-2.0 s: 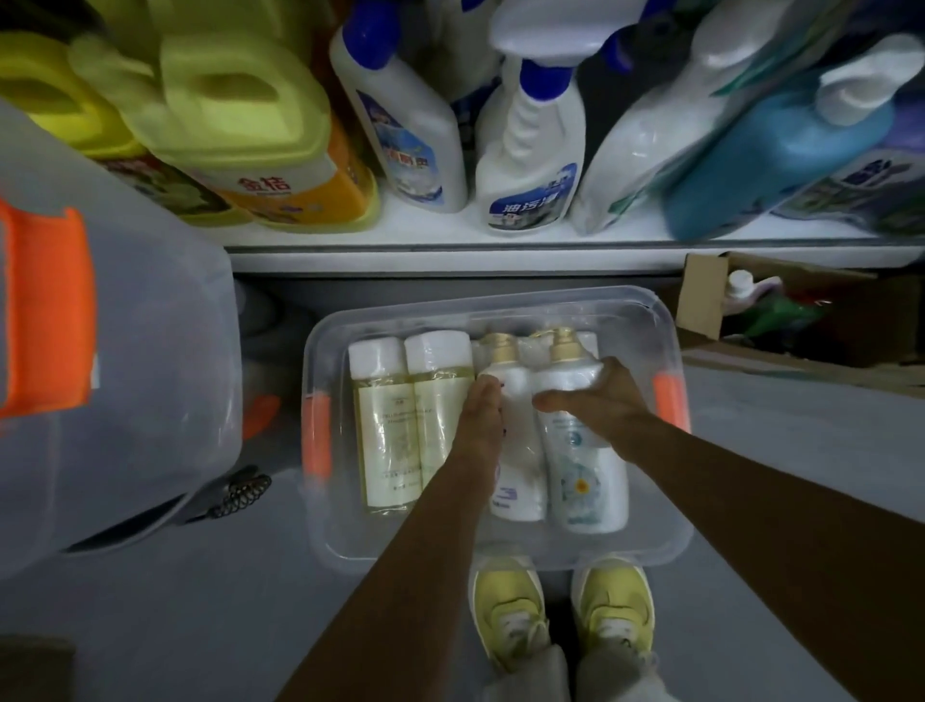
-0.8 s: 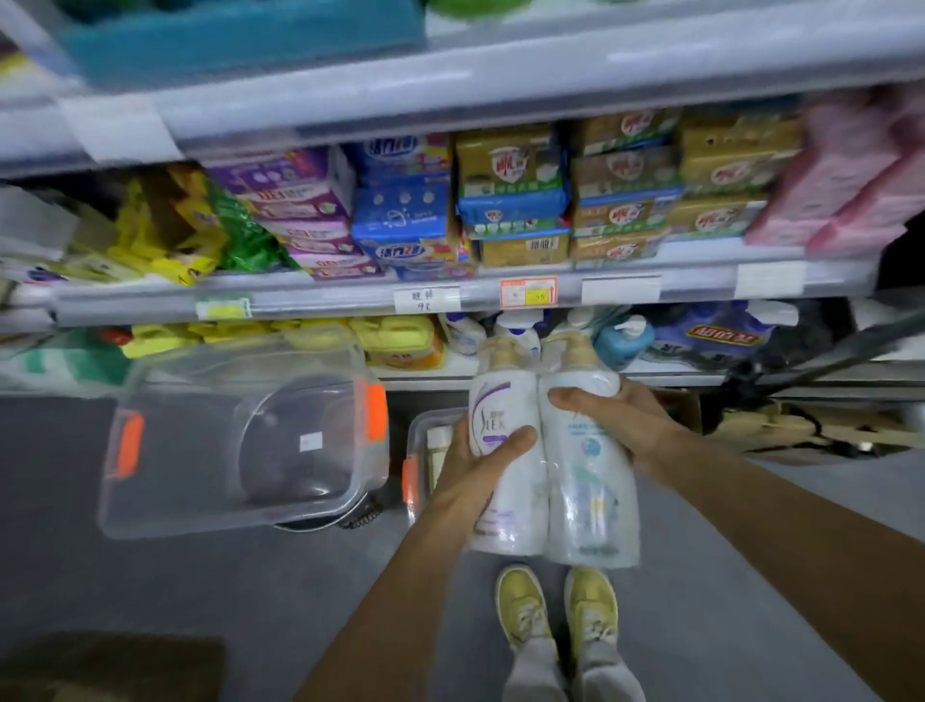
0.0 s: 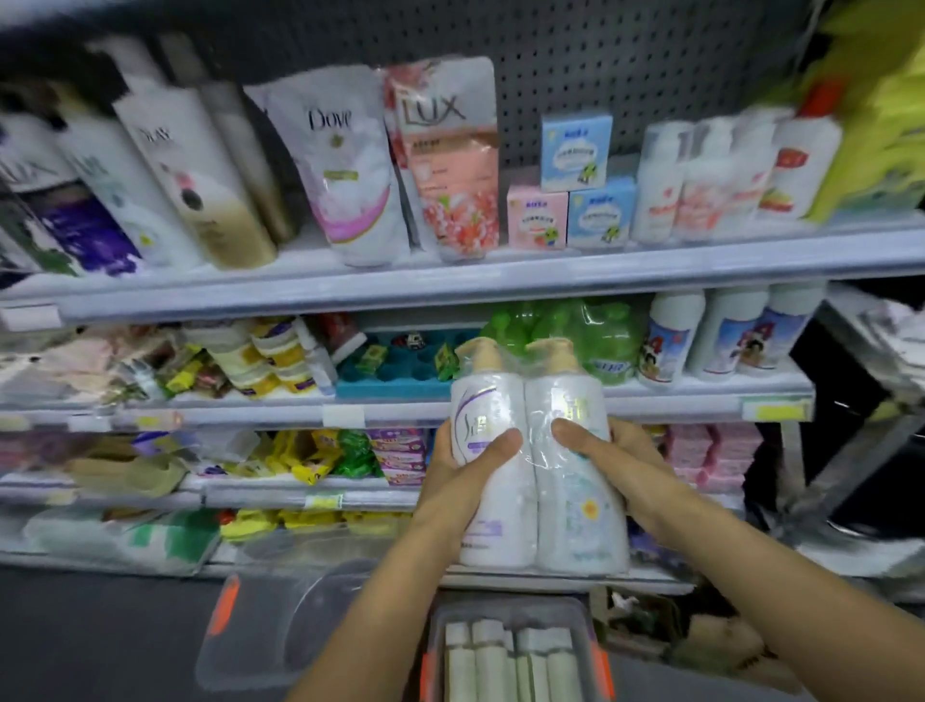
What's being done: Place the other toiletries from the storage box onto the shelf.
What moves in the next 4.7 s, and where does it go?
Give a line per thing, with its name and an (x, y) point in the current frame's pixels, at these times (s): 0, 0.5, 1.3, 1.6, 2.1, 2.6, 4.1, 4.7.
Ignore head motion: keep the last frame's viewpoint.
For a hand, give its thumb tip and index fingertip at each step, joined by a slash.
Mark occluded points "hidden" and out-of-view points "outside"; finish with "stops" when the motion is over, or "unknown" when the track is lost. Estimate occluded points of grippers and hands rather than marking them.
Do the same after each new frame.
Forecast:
shrink-wrapped twin pack of white pump bottles: (532, 460) (730, 333) hidden hidden hidden outside outside outside
left hand: (519, 439)/(489, 416) (660, 305)/(578, 283) outside unknown
right hand: (552, 431)/(553, 429) (680, 290)/(677, 290) outside outside unknown

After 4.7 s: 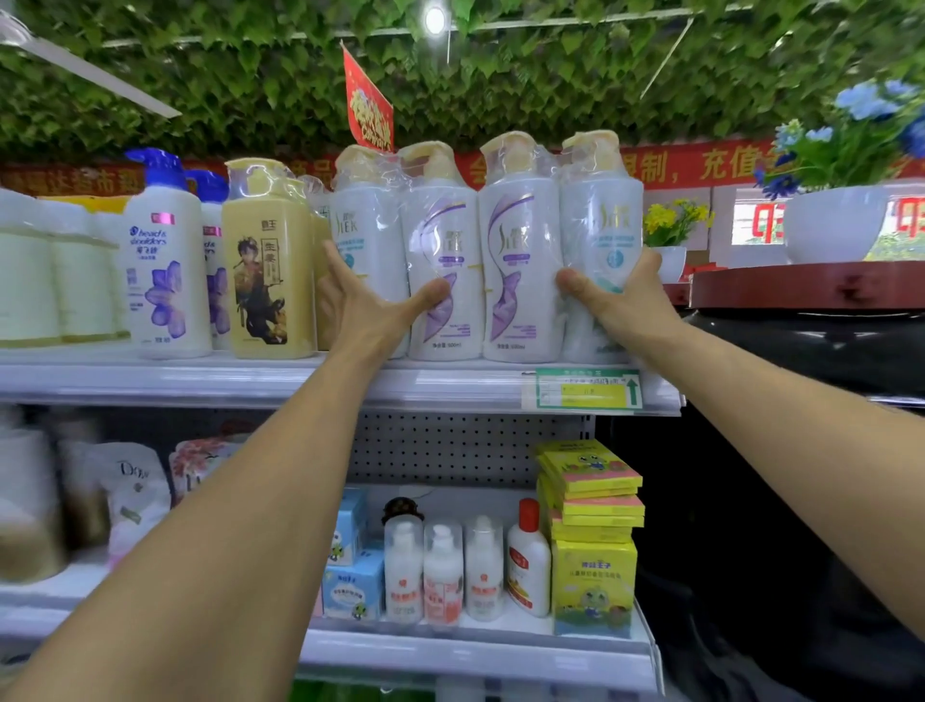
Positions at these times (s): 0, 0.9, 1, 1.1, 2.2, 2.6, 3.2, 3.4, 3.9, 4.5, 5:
shrink-wrapped twin pack of white pump bottles: (561, 253) (392, 307) (392, 307) (392, 307) hidden hidden hidden hidden hidden hidden hidden
left hand: (451, 280)/(324, 237) (288, 425)/(295, 418) (267, 501)/(273, 500) (253, 578)/(263, 581) outside outside outside outside outside outside outside
right hand: (560, 268)/(619, 256) (402, 448)/(398, 428) (375, 514)/(367, 498) (354, 587)/(341, 578) outside outside outside outside outside outside outside

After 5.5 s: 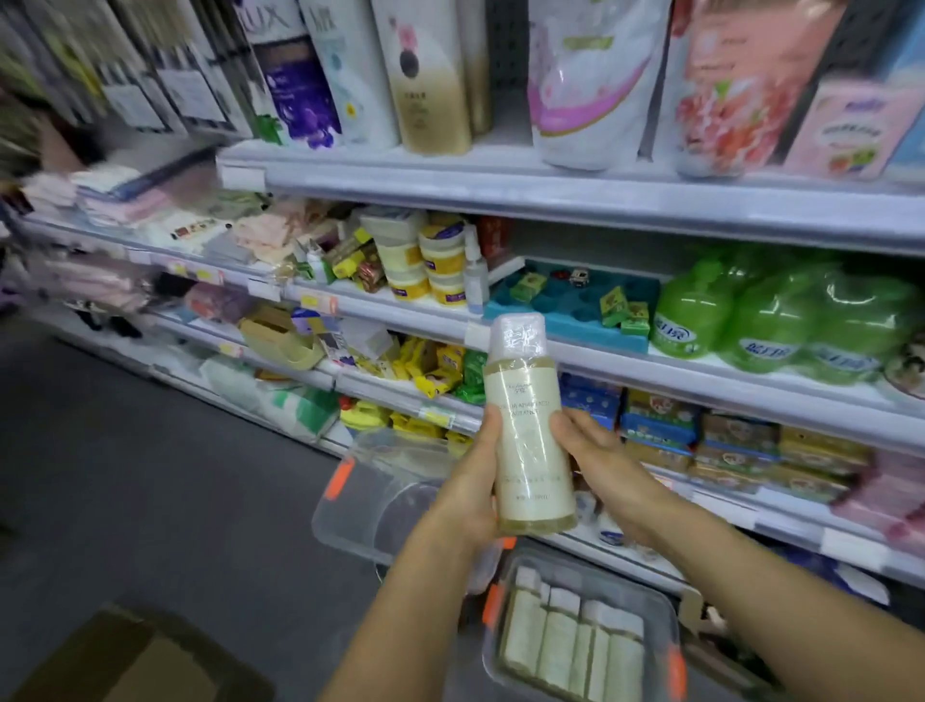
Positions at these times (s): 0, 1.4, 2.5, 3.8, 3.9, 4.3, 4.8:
pale yellow bottle with white cap: (528, 426) outside outside outside outside outside outside
left hand: (499, 409)/(537, 435) outside outside outside outside outside outside
right hand: (552, 416)/(539, 414) outside outside outside outside outside outside

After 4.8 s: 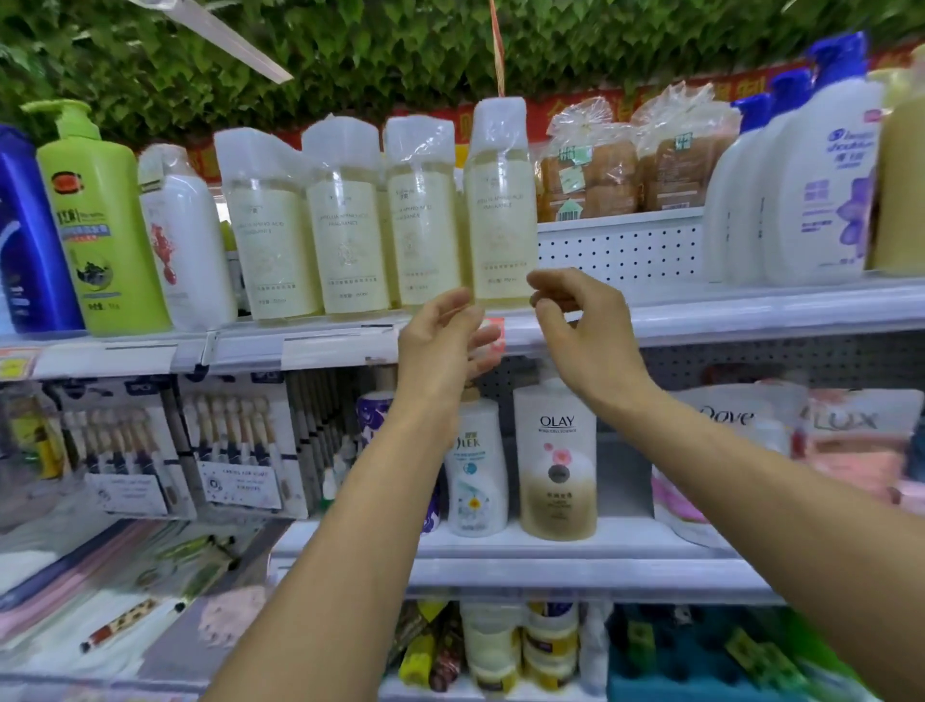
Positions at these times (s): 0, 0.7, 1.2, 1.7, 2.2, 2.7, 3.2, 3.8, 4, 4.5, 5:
left hand: (477, 310)/(473, 291) (627, 586)/(629, 581) outside outside outside outside outside outside outside outside outside
right hand: (547, 298)/(529, 274) (694, 618)/(670, 604) outside outside outside outside outside outside outside outside outside

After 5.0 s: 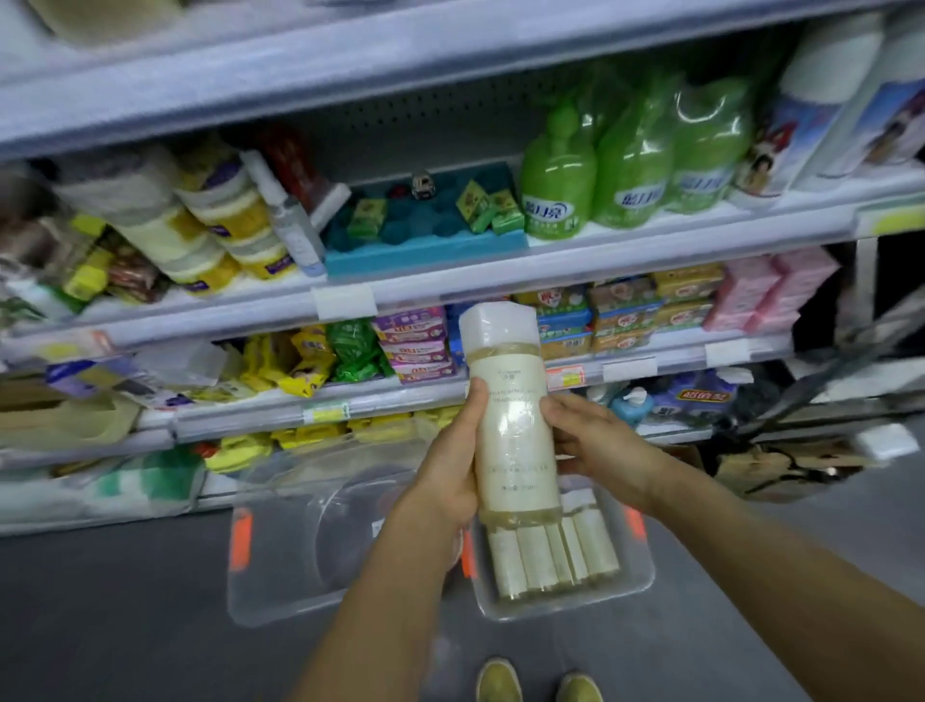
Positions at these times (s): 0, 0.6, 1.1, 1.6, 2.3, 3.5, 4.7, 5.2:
pale yellow bottle with white cap: (513, 417) (470, 223) outside hidden hidden hidden hidden hidden
left hand: (486, 384)/(526, 401) (398, 151)/(483, 204) outside unknown
right hand: (538, 403)/(521, 406) (513, 190)/(494, 208) unknown

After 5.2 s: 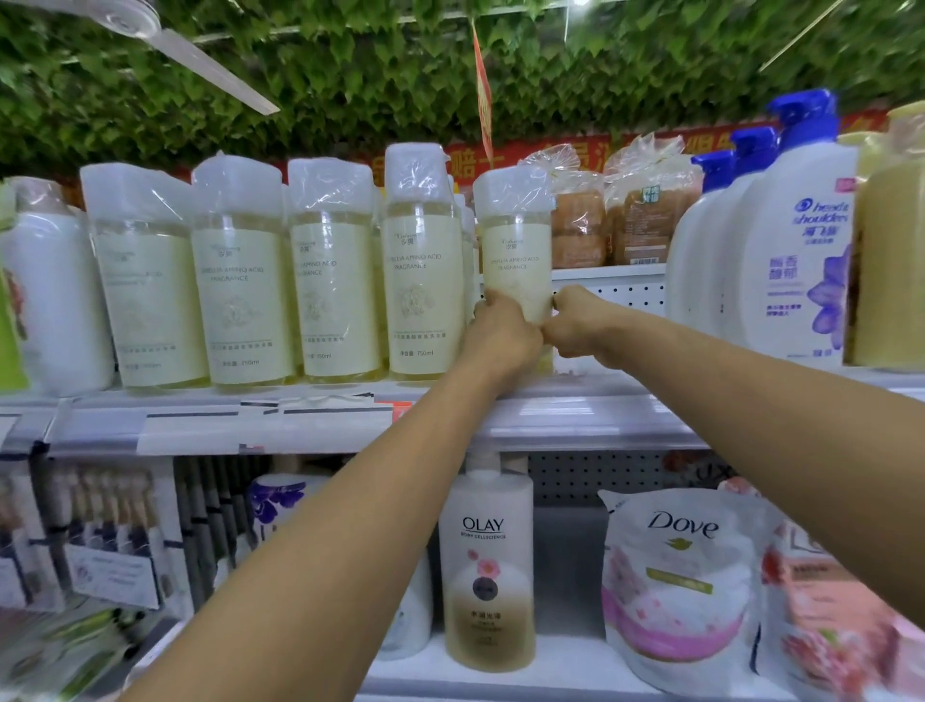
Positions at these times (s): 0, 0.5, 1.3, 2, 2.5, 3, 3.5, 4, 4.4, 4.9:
pale yellow bottle with white cap: (516, 268) (518, 300) (518, 300) hidden hidden hidden hidden hidden hidden hidden
left hand: (529, 330)/(495, 298) (507, 306)/(500, 272) (746, 701)/(765, 695) outside outside outside outside outside outside outside
right hand: (533, 333)/(528, 330) (606, 327)/(598, 300) outside outside outside outside outside outside outside outside

